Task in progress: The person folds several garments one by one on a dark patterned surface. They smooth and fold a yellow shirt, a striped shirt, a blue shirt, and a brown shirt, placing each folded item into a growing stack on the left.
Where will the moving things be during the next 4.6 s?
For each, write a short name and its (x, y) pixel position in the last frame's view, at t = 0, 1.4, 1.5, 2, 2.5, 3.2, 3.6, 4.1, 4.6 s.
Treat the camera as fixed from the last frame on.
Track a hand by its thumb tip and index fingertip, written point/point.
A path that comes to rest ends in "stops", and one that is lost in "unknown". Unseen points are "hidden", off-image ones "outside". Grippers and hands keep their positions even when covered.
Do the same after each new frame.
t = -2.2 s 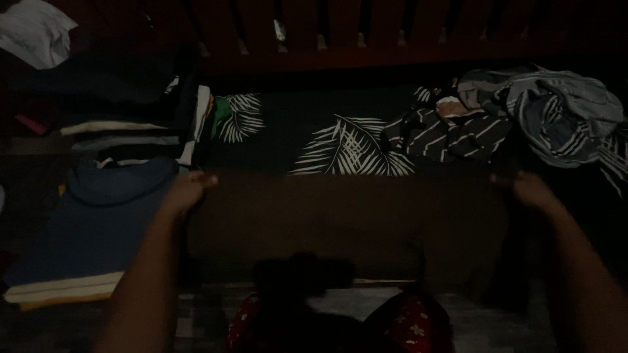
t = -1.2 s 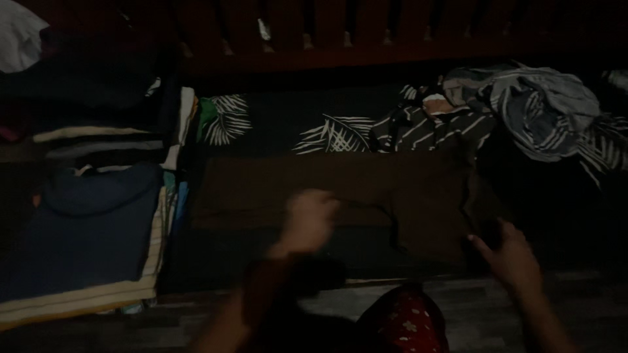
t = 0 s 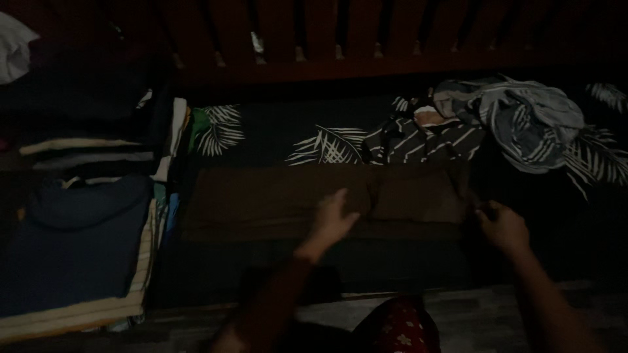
brown shirt: (329, 201) (342, 217) (340, 218) (357, 213) (377, 210) (376, 213) (378, 212) (323, 232) (349, 227)
left hand: (354, 217)/(342, 190) (206, 202)/(193, 201) (213, 219)/(188, 209) (256, 214)/(249, 217) (307, 212)/(296, 202) (292, 228)/(284, 220) (304, 216)/(292, 208) (255, 218)/(265, 211) (343, 236)/(337, 212)
right hand: (470, 214)/(480, 201) (346, 235)/(354, 206) (340, 234)/(346, 206) (335, 228)/(333, 213) (366, 208)/(370, 204) (352, 232)/(370, 211) (362, 225)/(371, 203) (296, 238)/(283, 225) (371, 218)/(375, 201)

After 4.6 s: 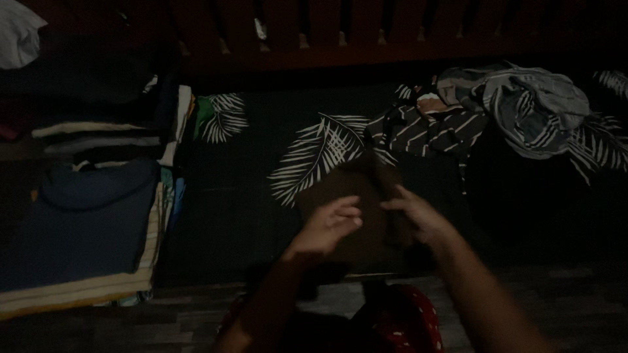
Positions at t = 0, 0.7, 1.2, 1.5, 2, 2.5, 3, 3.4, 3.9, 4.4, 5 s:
brown shirt: (358, 214) (361, 214) (410, 209) (407, 225) (362, 213) (357, 219) (358, 214) (361, 211) (342, 209) (201, 176) (80, 240)
left hand: (352, 222)/(346, 199) (341, 214)/(338, 215) (424, 265)/(431, 223) (374, 219)/(361, 194) (329, 202)/(313, 182) (326, 182)/(314, 180) (356, 202)/(344, 175) (351, 217)/(322, 193) (277, 217)/(303, 214) (178, 181)/(187, 174) (62, 272)/(48, 277)
right hand: (380, 205)/(384, 189) (406, 198)/(418, 172) (432, 201)/(404, 198) (432, 208)/(406, 197) (419, 195)/(411, 200) (384, 178)/(391, 180) (356, 198)/(365, 176) (381, 205)/(401, 189) (371, 210)/(371, 220) (346, 209)/(332, 214) (343, 208)/(333, 212)

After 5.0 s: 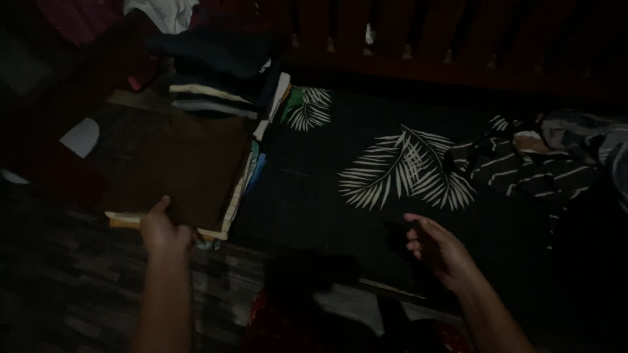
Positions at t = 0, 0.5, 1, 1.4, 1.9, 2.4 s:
brown shirt: (182, 176) (190, 166) stops
grey striped garment: (603, 147) (603, 147) (603, 147) (603, 147) (603, 147) outside
black garment: (594, 250) (594, 250) (594, 250) (624, 260) (590, 252) (590, 252)
left hand: (166, 199)/(152, 200) (352, 208)/(353, 191) (426, 252)/(425, 211) (419, 255)/(417, 229) (400, 250)/(398, 228) (398, 254)/(397, 233)
right hand: (420, 217)/(405, 218) (413, 236)/(422, 211) (519, 249)/(551, 229) (559, 264)/(576, 259) (577, 218)/(611, 205) (574, 216)/(567, 202)

